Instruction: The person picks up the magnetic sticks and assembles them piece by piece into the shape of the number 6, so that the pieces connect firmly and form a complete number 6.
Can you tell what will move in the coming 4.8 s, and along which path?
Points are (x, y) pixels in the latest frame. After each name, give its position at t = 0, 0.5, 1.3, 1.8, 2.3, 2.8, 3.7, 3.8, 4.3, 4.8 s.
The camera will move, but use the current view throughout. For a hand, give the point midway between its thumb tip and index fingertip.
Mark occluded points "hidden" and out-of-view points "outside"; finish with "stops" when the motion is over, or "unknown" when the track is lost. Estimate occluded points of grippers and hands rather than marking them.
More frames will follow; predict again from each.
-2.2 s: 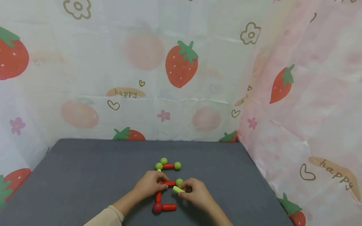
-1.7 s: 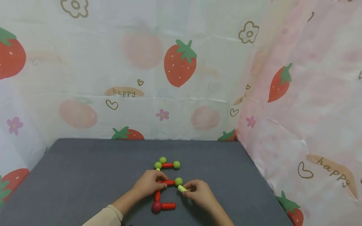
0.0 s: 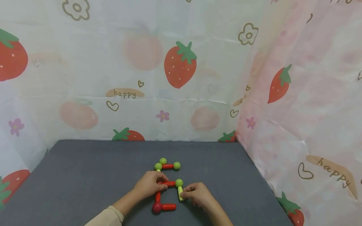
left hand: (167, 180) (167, 179) (165, 186) (167, 202) stops
right hand: (179, 189) (178, 189) (178, 189) (178, 189) (178, 189) (179, 188) (170, 153) (168, 153) (162, 154) (161, 156)

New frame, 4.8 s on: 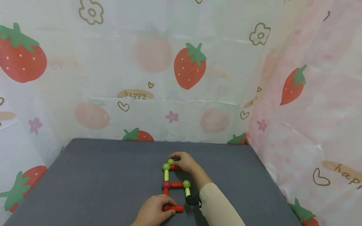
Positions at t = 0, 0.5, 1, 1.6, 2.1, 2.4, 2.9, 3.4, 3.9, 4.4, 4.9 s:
green magnetic ball: (171, 162) (171, 161) (176, 157) (184, 173) (186, 185) (187, 195) (189, 203) (188, 208) stops
right hand: (169, 157) (170, 155) (173, 153) (181, 167) (183, 179) (183, 187) (186, 196) (185, 199) (185, 200) (187, 191) (185, 189)

